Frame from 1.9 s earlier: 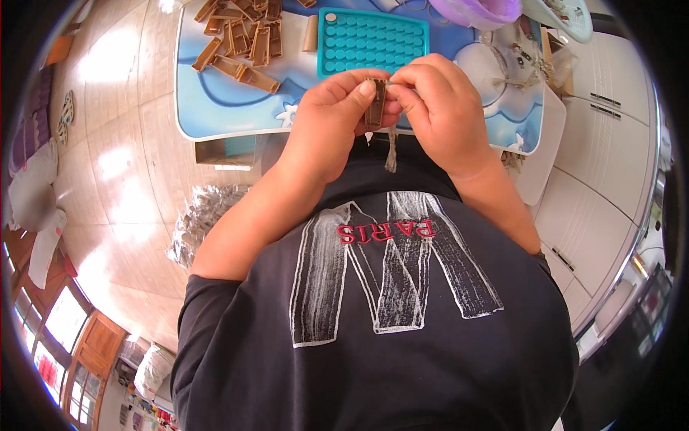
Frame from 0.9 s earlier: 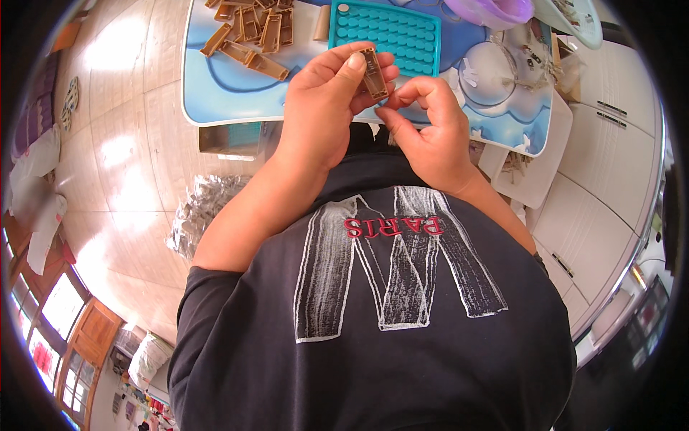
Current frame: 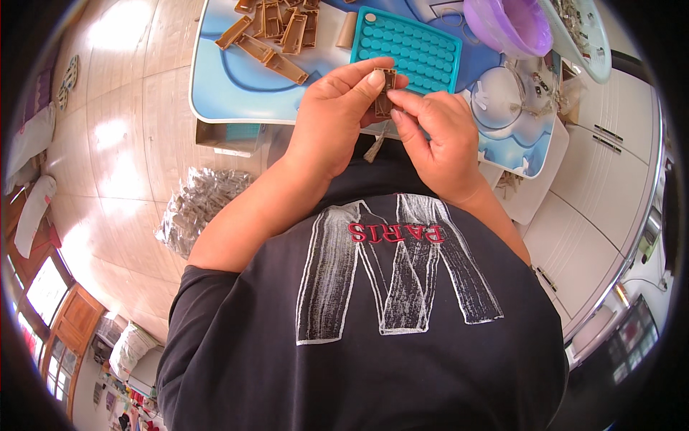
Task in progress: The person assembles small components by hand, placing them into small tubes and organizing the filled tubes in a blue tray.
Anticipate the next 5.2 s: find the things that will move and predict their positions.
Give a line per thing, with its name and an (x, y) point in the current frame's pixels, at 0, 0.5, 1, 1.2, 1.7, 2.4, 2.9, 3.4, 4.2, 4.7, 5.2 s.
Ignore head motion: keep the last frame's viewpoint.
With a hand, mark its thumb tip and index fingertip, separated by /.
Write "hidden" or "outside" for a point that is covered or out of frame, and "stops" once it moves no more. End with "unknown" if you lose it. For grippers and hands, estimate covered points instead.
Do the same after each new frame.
brown plastic casing with wire bundle: (384, 93) (368, 95) (361, 81) (359, 83) (349, 94) (344, 102) (388, 112) (497, 111) (497, 88) stops
empty teal battery tray: (407, 51) (407, 51) (407, 51) (407, 51) (407, 51) (407, 51) (407, 51) (407, 51) (390, 45) (390, 45) (408, 39)
silver button battery: (370, 17) (370, 17) (376, 28) (369, 42) (351, 81) (346, 88) hidden hidden hidden hidden hidden
left hand: (375, 71)/(389, 64) (366, 77)/(383, 72) (351, 61)/(366, 59) (350, 62)/(365, 60) (339, 72)/(357, 68) (333, 79)/(351, 74) (379, 91)/(384, 84) (451, 94)/(445, 84) (430, 104)/(427, 99) (430, 101)/(432, 98) (440, 91)/(445, 83)
right hand: (398, 116)/(398, 97) (389, 75)/(389, 65) (383, 36)/(389, 27) (376, 68)/(383, 60) (412, 90)/(420, 82) (416, 87)/(422, 85) (411, 106)/(414, 96) (512, 104)/(503, 103) (456, 111)/(447, 111) (442, 106)/(435, 111) (442, 104)/(435, 110)

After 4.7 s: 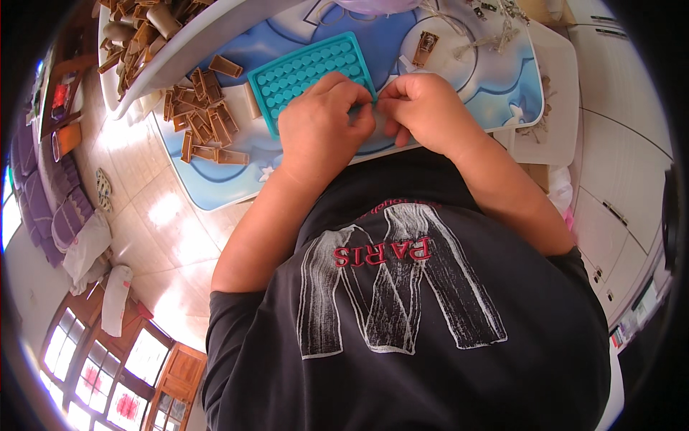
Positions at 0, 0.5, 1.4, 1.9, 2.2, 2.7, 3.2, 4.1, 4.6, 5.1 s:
empty teal battery tray: (308, 73) (307, 66) (182, 93) (144, 179) (149, 188) (175, 178) (162, 184) (184, 143) hidden hidden
left hand: (363, 109)/(362, 105) (352, 103)/(349, 94) (129, 153)/(136, 143) (129, 226)/(133, 231) (151, 226)/(151, 225) (172, 212)/(173, 210) (161, 223)/(162, 220) (181, 180)/(180, 173) (165, 171)/(175, 170) (169, 177)/(168, 156)
right hand: (382, 104)/(382, 110) (381, 102)/(381, 110) (387, 100)/(387, 102) (396, 95)/(395, 96) (411, 91)/(410, 90) (412, 95)/(410, 92) (387, 100)/(386, 97) (419, 87)/(418, 83) (465, 52)/(465, 48) (432, 40)/(449, 52)

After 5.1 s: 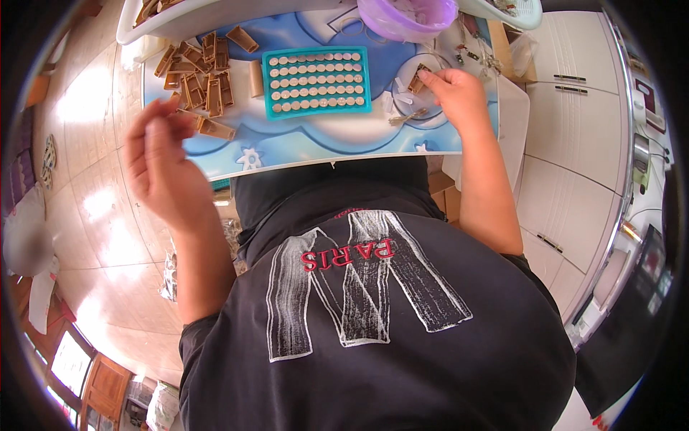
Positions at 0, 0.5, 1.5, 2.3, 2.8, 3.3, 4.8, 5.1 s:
brown plastic casing with wire bundle: (418, 80) (420, 75) (443, 86) (317, 142) (302, 141) (305, 139) stops
silver button battery: (360, 101) (360, 101) (360, 101) (360, 101) (360, 99) (362, 96) (322, 127) (325, 125)
left hand: (153, 126)/(159, 103) (410, 76)/(400, 57) (432, 70)/(426, 77) (312, 120)/(324, 110) (301, 124)/(316, 119) (303, 121)/(319, 117) stops
right hand: (420, 72)/(428, 85) (419, 76)/(420, 86) (444, 77)/(438, 88) (347, 139)/(336, 127) (364, 99)/(364, 90) (364, 102)/(372, 95) (327, 132)/(332, 119) (328, 130)/(333, 120)

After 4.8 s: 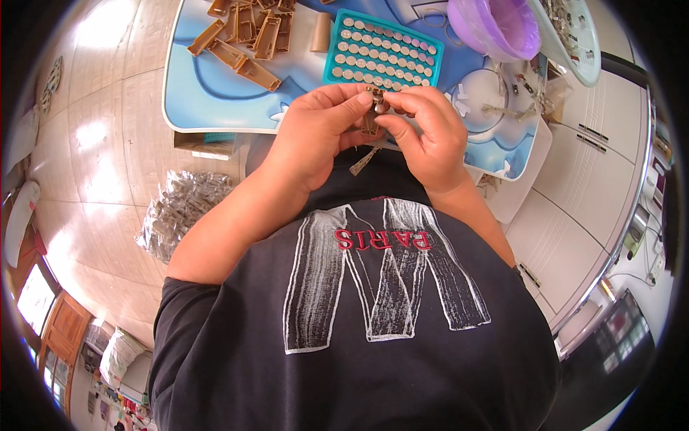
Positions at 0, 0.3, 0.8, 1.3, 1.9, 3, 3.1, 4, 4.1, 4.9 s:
brown plastic casing with wire bundle: (371, 111) (373, 112) (374, 116) (370, 111) (372, 111) (372, 113) (372, 114) (299, 124) (300, 114) (384, 116)
brown plastic casing cover: hidden hidden hidden hidden hidden hidden hidden (281, 48) (301, 58) (412, 113)
silver button battery: (413, 91) (413, 91) (413, 91) (413, 91) (414, 91) (376, 100) hidden hidden hidden hidden
left hand: (366, 91)/(376, 96) (367, 92)/(375, 94) (371, 95)/(380, 99) (363, 91)/(377, 94) (367, 91)/(378, 95) (370, 94)/(379, 96) (371, 95)/(378, 97) (291, 101)/(306, 103) (292, 90)/(307, 91) (379, 85)/(402, 85)
right hand: (382, 114)/(393, 102) (385, 113)/(395, 104) (386, 104)/(394, 98) (428, 94)/(429, 81) (420, 98)/(427, 93) (384, 102)/(391, 98) (384, 102)/(389, 96) (287, 78)/(278, 42) (306, 82)/(295, 39) (394, 145)/(426, 85)

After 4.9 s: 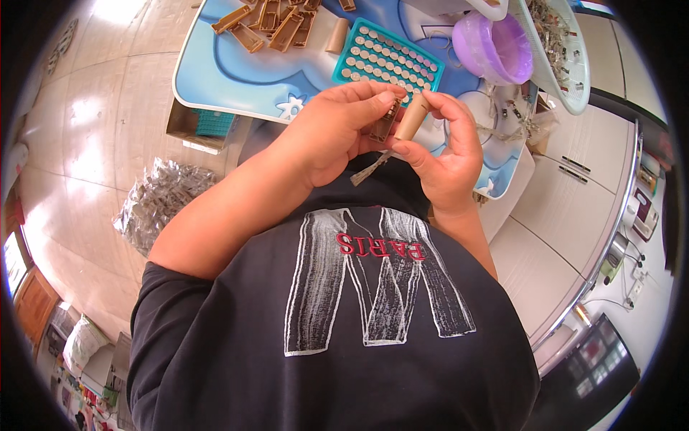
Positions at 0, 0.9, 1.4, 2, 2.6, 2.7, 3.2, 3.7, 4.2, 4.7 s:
brown plastic casing with wire bundle: (384, 120) (394, 110) (412, 134) (407, 145) (389, 130) stops
brown plastic casing cover: (411, 117) (403, 110) (417, 130) (412, 141) (393, 132) stops
left hand: (384, 90)/(403, 94) (413, 119)/(418, 99) (410, 147)/(409, 118) (405, 141)/(403, 136) (393, 109)/(406, 112) (389, 106)/(406, 110) (385, 106)/(401, 115) stops
right hand: (392, 145)/(427, 95) (382, 147)/(411, 95) (437, 137)/(430, 114) (422, 144)/(413, 127) (459, 154)/(463, 122) (496, 144)/(476, 120) (432, 141)/(443, 124) (470, 128)/(467, 119) (436, 104)/(442, 105) (461, 125)/(465, 123)

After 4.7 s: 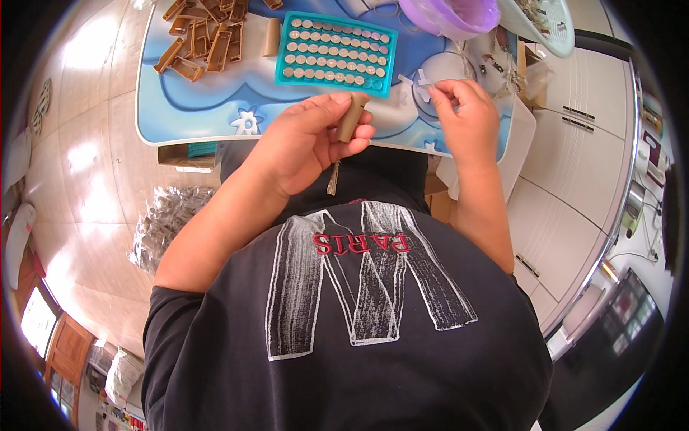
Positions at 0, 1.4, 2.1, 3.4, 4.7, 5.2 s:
brown plastic casing with wire bundle: (350, 117) (375, 121) (366, 119) (369, 123) hidden hidden
brown plastic casing cover: (353, 117) (378, 121) (370, 119) (372, 122) hidden hidden
translucent plastic pull tab: (426, 88) (399, 111) (384, 108) (386, 110) hidden hidden
bundled wire light string: (500, 95) (500, 95) (500, 95) (500, 95) (500, 95) (499, 113)
left hand: (339, 96)/(363, 98) (367, 96)/(395, 105) (354, 92)/(387, 98) (363, 96)/(383, 107) (255, 30)/(246, 25) (239, 10)/(248, 9)
right hand: (436, 92)/(439, 90) (409, 115)/(410, 109) (394, 113)/(399, 106) (389, 115)/(399, 110) (520, 138)/(523, 133) (476, 120)/(480, 114)

